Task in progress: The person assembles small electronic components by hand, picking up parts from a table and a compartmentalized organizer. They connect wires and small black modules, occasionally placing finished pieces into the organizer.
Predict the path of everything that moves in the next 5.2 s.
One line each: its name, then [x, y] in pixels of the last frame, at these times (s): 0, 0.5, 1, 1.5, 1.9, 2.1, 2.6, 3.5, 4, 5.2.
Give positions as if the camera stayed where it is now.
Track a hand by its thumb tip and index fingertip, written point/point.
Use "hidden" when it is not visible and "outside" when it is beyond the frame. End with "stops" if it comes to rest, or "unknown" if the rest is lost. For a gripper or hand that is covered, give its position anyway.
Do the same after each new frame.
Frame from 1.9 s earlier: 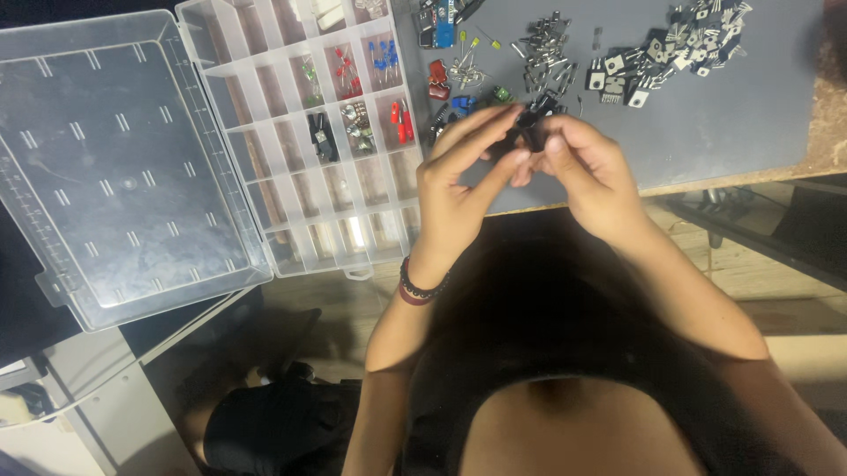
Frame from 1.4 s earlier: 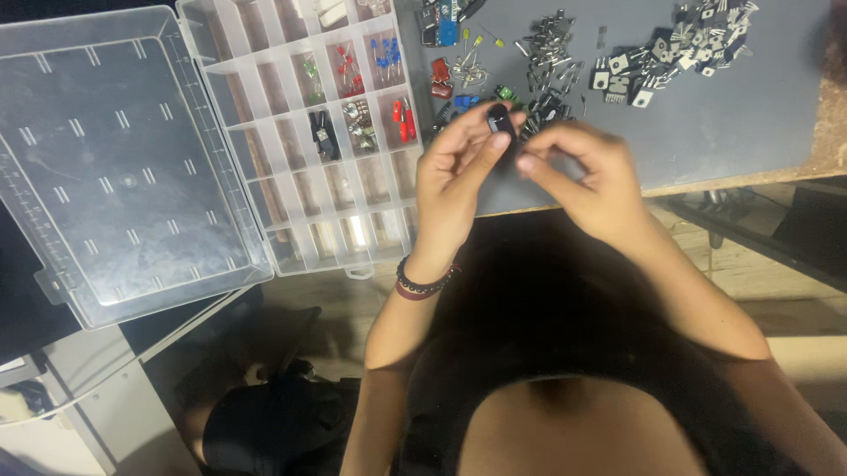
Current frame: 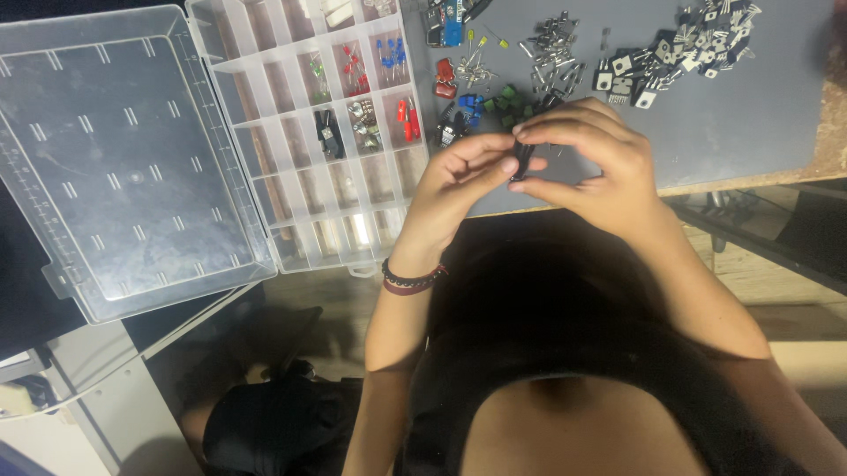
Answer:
black cylindrical capacitor: [521, 156] [526, 149] [520, 140] [528, 137] [530, 135] [534, 136] [536, 133] [525, 137] [526, 134] [533, 148]
left hand: [514, 166]/[521, 145] [511, 157]/[519, 133] [520, 159]/[512, 126] [522, 157]/[516, 121] [518, 156]/[521, 131] [515, 151]/[527, 139] [516, 147]/[527, 143] [515, 142]/[520, 126] [512, 146]/[512, 120] [526, 165]/[525, 135]
right hand: [507, 185]/[523, 139] [505, 176]/[522, 139] [529, 141]/[539, 118] [537, 150]/[540, 117] [538, 147]/[551, 113] [534, 145]/[545, 123] [533, 146]/[541, 122] [535, 139]/[536, 125] [535, 142]/[538, 121] [527, 143]/[528, 126]

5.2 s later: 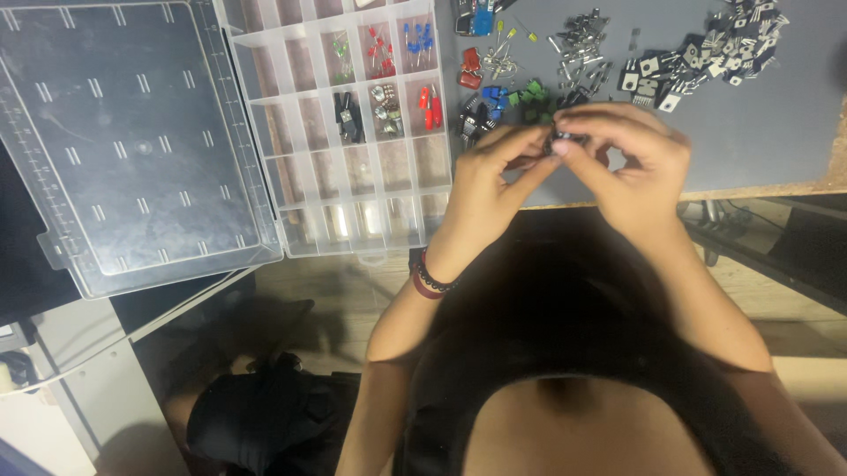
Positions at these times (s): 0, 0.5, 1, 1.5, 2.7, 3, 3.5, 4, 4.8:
black cylindrical capacitor: [562, 140] [554, 137] [560, 131] [548, 136] [555, 153] [530, 132] [551, 141] [530, 135] [537, 145]
left hand: [553, 158]/[555, 127] [526, 136]/[540, 127] [535, 142]/[549, 126] [555, 148]/[554, 112] [567, 164]/[569, 132] [533, 141]/[546, 109] [547, 159]/[546, 127] [539, 147]/[535, 114] [537, 153]/[547, 132]
right hand: [557, 135]/[561, 117] [562, 140]/[571, 116] [573, 134]/[570, 117] [563, 137]/[538, 132] [574, 133]/[533, 155] [544, 149]/[526, 151] [545, 144]/[549, 118] [541, 152]/[538, 132] [536, 161]/[547, 127]

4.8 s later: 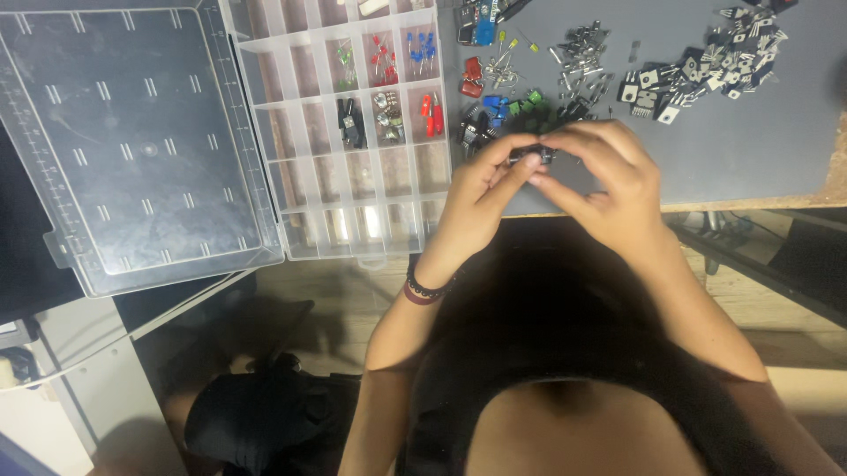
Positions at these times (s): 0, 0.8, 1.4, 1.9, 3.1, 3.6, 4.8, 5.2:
black cylindrical capacitor: [535, 155] [554, 154] [543, 159] [541, 161] [549, 163] [562, 155] [567, 162] [567, 164]
left hand: [534, 163]/[544, 142] [532, 160]/[560, 156] [558, 188]/[551, 147] [561, 184]/[555, 139] [561, 191]/[556, 139] [573, 181]/[566, 137] [572, 179]/[565, 140] [574, 181]/[564, 150]
right hand: [533, 171]/[544, 138] [558, 155]/[568, 137] [545, 174]/[538, 157] [541, 174]/[536, 156] [546, 175]/[541, 156] [549, 168]/[561, 149] [559, 165]/[563, 144] [557, 170]/[566, 152]

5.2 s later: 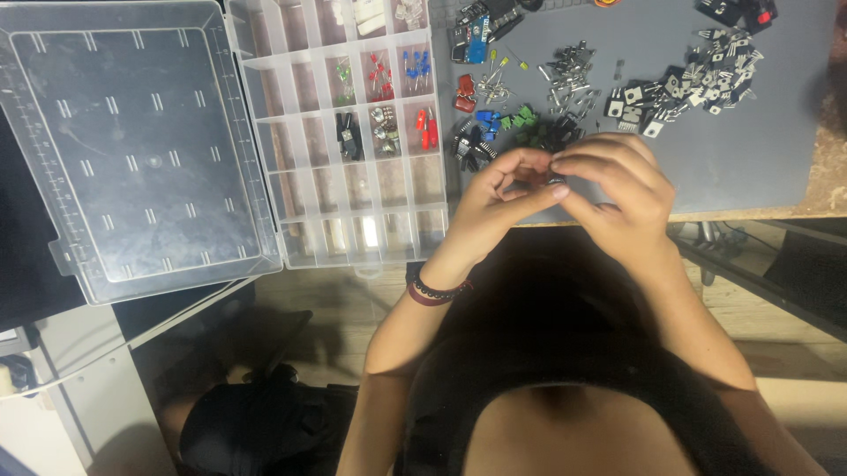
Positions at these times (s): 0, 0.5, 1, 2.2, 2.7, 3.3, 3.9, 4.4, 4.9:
black cylindrical capacitor: [556, 177] [557, 181] [569, 168] [579, 160] [577, 166] [580, 161] [584, 159] [580, 163] [581, 156]
left hand: [564, 194]/[554, 164] [567, 200]/[549, 166] [579, 199]/[553, 152] [548, 171]/[567, 152] [559, 173]/[565, 159] [557, 168]/[558, 157] [563, 174]/[561, 173] [555, 171]/[555, 168] [560, 172]/[563, 161]
right hand: [546, 183]/[554, 166] [550, 183]/[551, 165] [556, 177]/[565, 158] [599, 134]/[591, 166] [585, 145]/[587, 175] [573, 163]/[582, 147] [581, 157]/[578, 137] [576, 175]/[580, 153] [580, 167]/[581, 144]

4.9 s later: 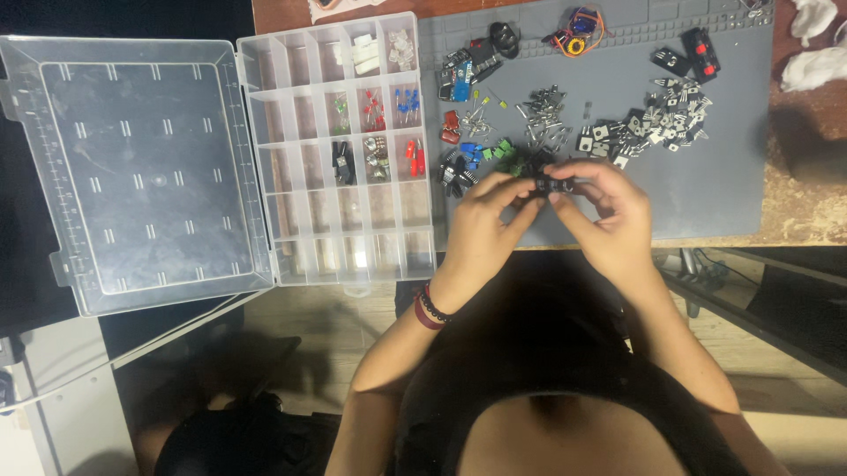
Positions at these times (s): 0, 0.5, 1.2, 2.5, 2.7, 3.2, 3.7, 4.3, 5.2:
black cylindrical capacitor: [553, 185] [549, 183] [534, 195] [515, 197] [504, 202] [477, 211] [354, 184] [310, 164] [319, 170]
left hand: [535, 199]/[538, 190] [514, 185]/[529, 171] [535, 203]/[540, 180] [508, 206]/[506, 183] [503, 212]/[503, 191] [482, 222]/[485, 201] [374, 190]/[362, 165] [312, 177]/[317, 157] [359, 162]/[358, 159]
right hand: [552, 195]/[552, 175] [546, 186]/[548, 163] [551, 196]/[548, 182] [523, 204]/[524, 187] [521, 196]/[517, 177] [494, 219]/[498, 198] [508, 201]/[506, 198] [521, 202]/[521, 201] [673, 76]/[688, 46]

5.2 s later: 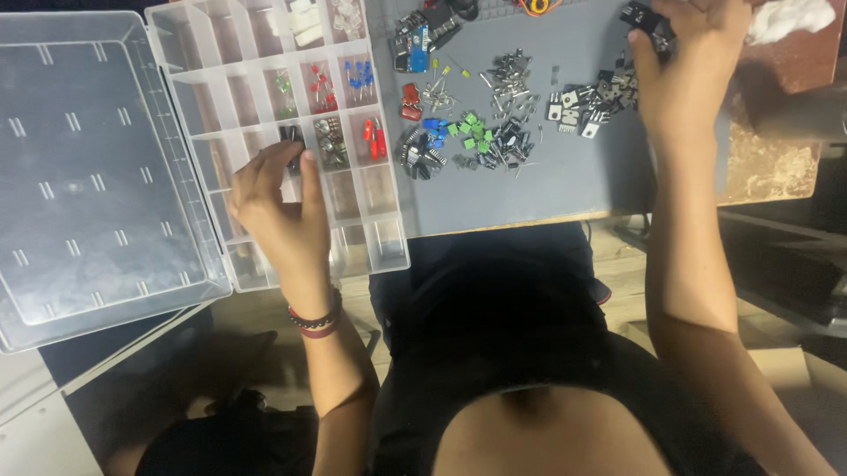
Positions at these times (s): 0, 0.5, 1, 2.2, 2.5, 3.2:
flat black rectangular module: [643, 19] [556, 81] [511, 137] [500, 161] [500, 166] [495, 159]
left hand: [306, 152]/[304, 148] [436, 147]/[438, 135] [486, 159]/[485, 144] [485, 178]/[484, 158] [483, 178]/[482, 167] [489, 170]/[484, 140]
right hand: [636, 35]/[651, 1] [550, 92]/[564, 75] [514, 144]/[522, 127] [505, 164]/[506, 149] [506, 168]/[506, 155] [512, 152]/[500, 147]

